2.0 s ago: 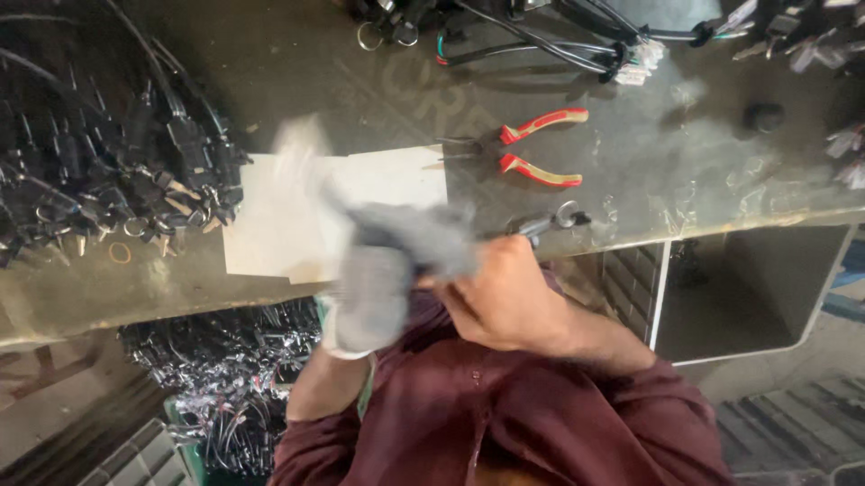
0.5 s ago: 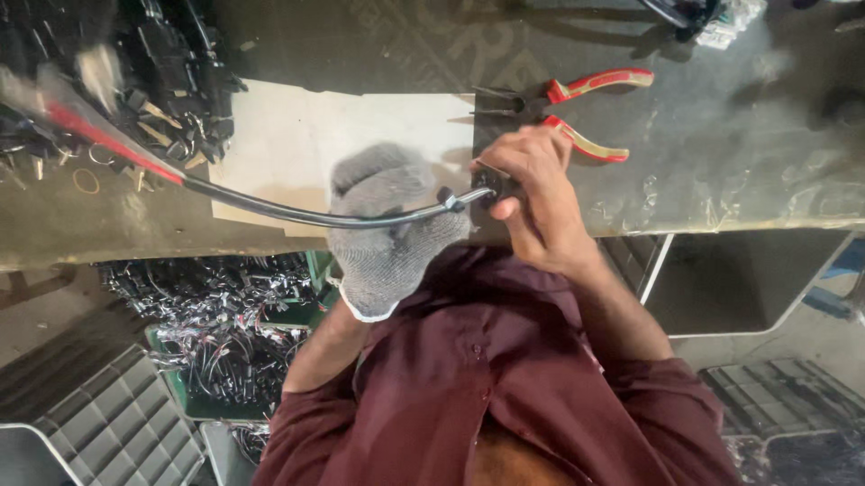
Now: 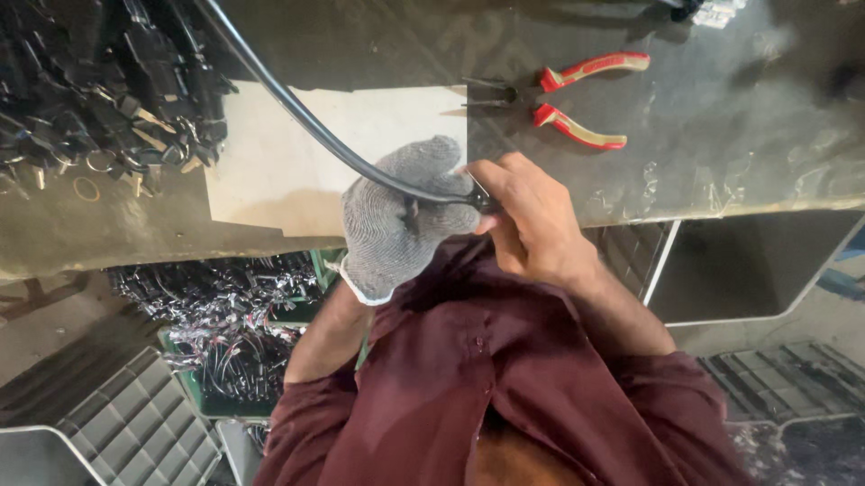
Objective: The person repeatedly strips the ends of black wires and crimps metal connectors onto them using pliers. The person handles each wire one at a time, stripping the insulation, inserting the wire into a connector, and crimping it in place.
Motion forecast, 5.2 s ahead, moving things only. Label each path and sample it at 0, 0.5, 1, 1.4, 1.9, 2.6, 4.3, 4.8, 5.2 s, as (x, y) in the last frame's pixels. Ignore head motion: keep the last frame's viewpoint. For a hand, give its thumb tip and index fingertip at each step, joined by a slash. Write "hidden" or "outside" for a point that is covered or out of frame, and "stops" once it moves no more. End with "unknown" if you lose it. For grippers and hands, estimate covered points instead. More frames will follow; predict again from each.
red and yellow needle-nose pliers: (543, 99) (543, 99) (543, 99) (543, 99) (556, 170) (504, 196) (509, 113) stops
black cable with key switch and connectors: (318, 132) (396, 103) (421, 128) (364, 79) (543, 95) (490, 101) hidden hidden hidden
black cable with key switch and connectors: outside outside outside outside hidden hidden hidden (575, 180) (420, 269)
left hand: (474, 215)/(447, 171) (496, 237)/(508, 172) (475, 211)/(480, 200) (408, 160)/(423, 114) (444, 217)/(476, 185) (472, 231)/(419, 155) (412, 152)/(357, 64) (477, 234)/(491, 210) (372, 239)/(423, 221)
right hand: (487, 209)/(477, 169) (489, 212)/(467, 198) (478, 223)/(453, 193) (473, 204)/(524, 102) (502, 183)/(520, 167) (480, 188)/(506, 168) unknown

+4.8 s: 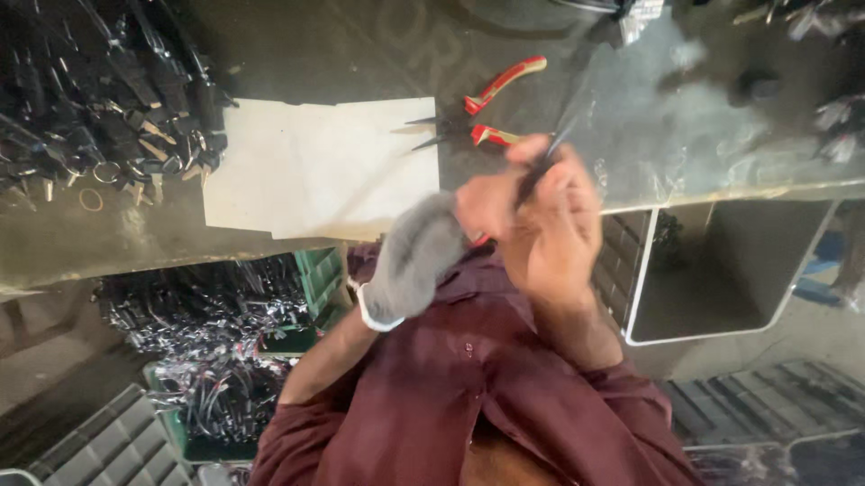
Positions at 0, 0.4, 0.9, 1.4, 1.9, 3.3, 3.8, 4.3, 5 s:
black cable with key switch and connectors: (535, 173) (400, 257) (361, 241) (345, 252) (441, 275) (284, 144) (342, 101) (335, 214) (386, 76)
left hand: (450, 223)/(463, 204) (351, 219)/(399, 208) (352, 239)/(341, 188) (327, 240)/(345, 217) (466, 308)/(484, 292) (447, 192)/(427, 164) (440, 188)/(428, 148) (447, 252)/(460, 226) (399, 170)/(413, 150)
right hand: (544, 191)/(506, 175) (425, 282)/(415, 246) (387, 259)/(399, 246) (380, 251)/(394, 210) (522, 289)/(454, 289) (467, 188)/(444, 150) (456, 184)/(439, 178) (469, 246)/(430, 225) (469, 159)/(496, 95)

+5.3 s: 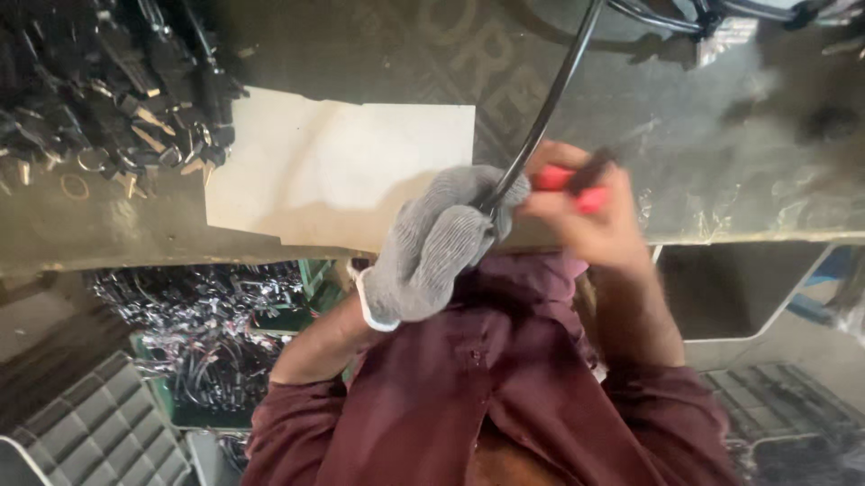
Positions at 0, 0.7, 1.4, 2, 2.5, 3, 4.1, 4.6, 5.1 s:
red and yellow needle-nose pliers: (576, 185) (516, 197) (519, 218) (521, 174) (524, 125) stops
black cable with key switch and connectors: (547, 108) (528, 105) (552, 110) (601, 177) hidden hidden hidden hidden hidden
black cable with key switch and connectors: hidden hidden hidden hidden hidden hidden (465, 260) (594, 351) (615, 253)
left hand: (470, 219)/(495, 184) (492, 243)/(459, 154) (479, 225)/(469, 167) (507, 274)/(496, 187) (124, 136)/(6, 79) (413, 124)/(331, 29) (364, 236)/(418, 245) (589, 376)/(583, 330) (512, 287)/(508, 276)
right hand: (543, 187)/(537, 178) (505, 204)/(512, 166) (497, 227)/(512, 191) (465, 209)/(504, 185) (517, 57)/outside outside (455, 264)/(485, 265) outside/(719, 418) outside/(793, 216)

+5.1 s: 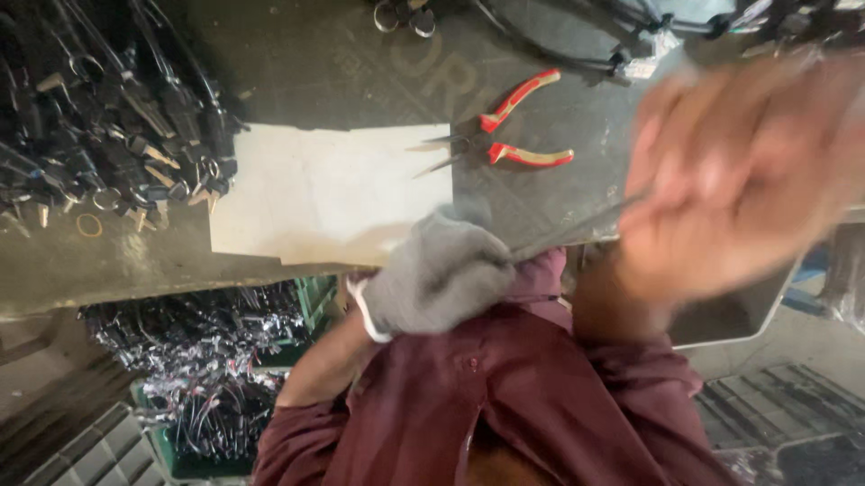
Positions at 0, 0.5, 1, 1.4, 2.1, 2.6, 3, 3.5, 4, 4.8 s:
black cable with key switch and connectors: (574, 229) (325, 119) (322, 117) (306, 127) (604, 331) (554, 305) (302, 198) (324, 228) (341, 301) (340, 244)
left hand: (491, 274)/(489, 268) (415, 174)/(409, 141) (447, 197)/(419, 169) (424, 191)/(409, 155) (583, 339)/(590, 309) (510, 293)/(512, 275) (441, 201)/(446, 188) (447, 225)/(429, 194) (465, 242)/(460, 223) (458, 234)/(433, 179)
right hand: (805, 149)/(710, 176) (461, 209)/(485, 165) (462, 219)/(455, 179) (451, 222)/(449, 166) (665, 384)/(663, 377) (772, 206)/(747, 192) (477, 231)/(464, 223) (475, 226)/(467, 191) (470, 226)/(464, 199) (468, 233)/(465, 201)

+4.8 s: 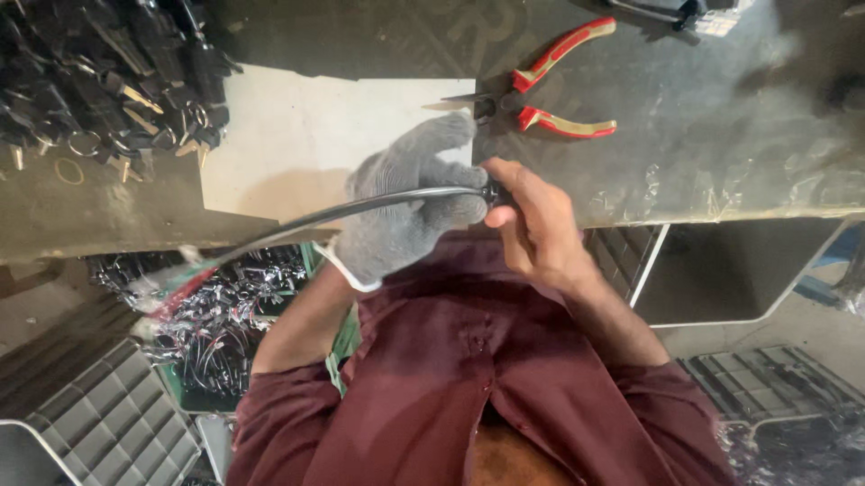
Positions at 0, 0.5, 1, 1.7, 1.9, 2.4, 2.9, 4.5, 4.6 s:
red and yellow needle-nose pliers: (526, 100) (526, 100) (526, 100) (554, 116) (577, 174) (523, 194) (525, 201) (554, 111) (608, 90)
black cable with key switch and connectors: (345, 211) (328, 190) (376, 125) (558, 83) (601, 104) (610, 131) (622, 127) hidden hidden
left hand: (477, 209)/(453, 143) (478, 225)/(492, 168) (469, 219)/(479, 216) (433, 193)/(462, 162) (446, 218)/(473, 182) (458, 190)/(470, 136) (487, 231)/(445, 170) unknown
right hand: (488, 206)/(487, 169) (480, 201)/(459, 183) (474, 229)/(456, 213) (519, 146)/(573, 91) (518, 186)/(512, 170) (478, 204)/(512, 168) (495, 189)/(530, 180) (495, 136)/(572, 54) (534, 115)/(631, 51)

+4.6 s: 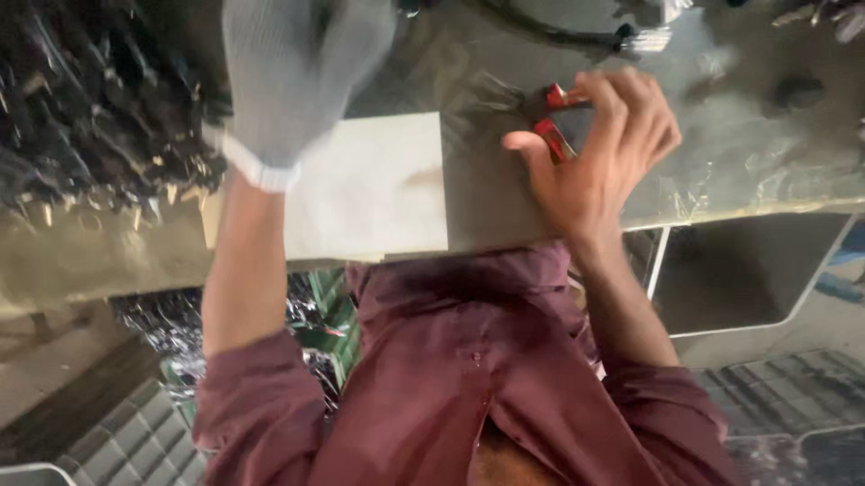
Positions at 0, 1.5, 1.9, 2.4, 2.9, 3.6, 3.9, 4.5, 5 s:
black cable with key switch and connectors: hidden (545, 286) (375, 138) (278, 205) (323, 173) (426, 112) (393, 143) (445, 99) (511, 121)
right hand: (492, 142)/(569, 80) (802, 291)/(672, 284) (439, 231)/(422, 193) (461, 220)/(452, 182) (461, 225)/(456, 190) (479, 208)/(458, 200) (468, 226)/(448, 208) (484, 202)/(489, 159) (539, 148)/(577, 113)

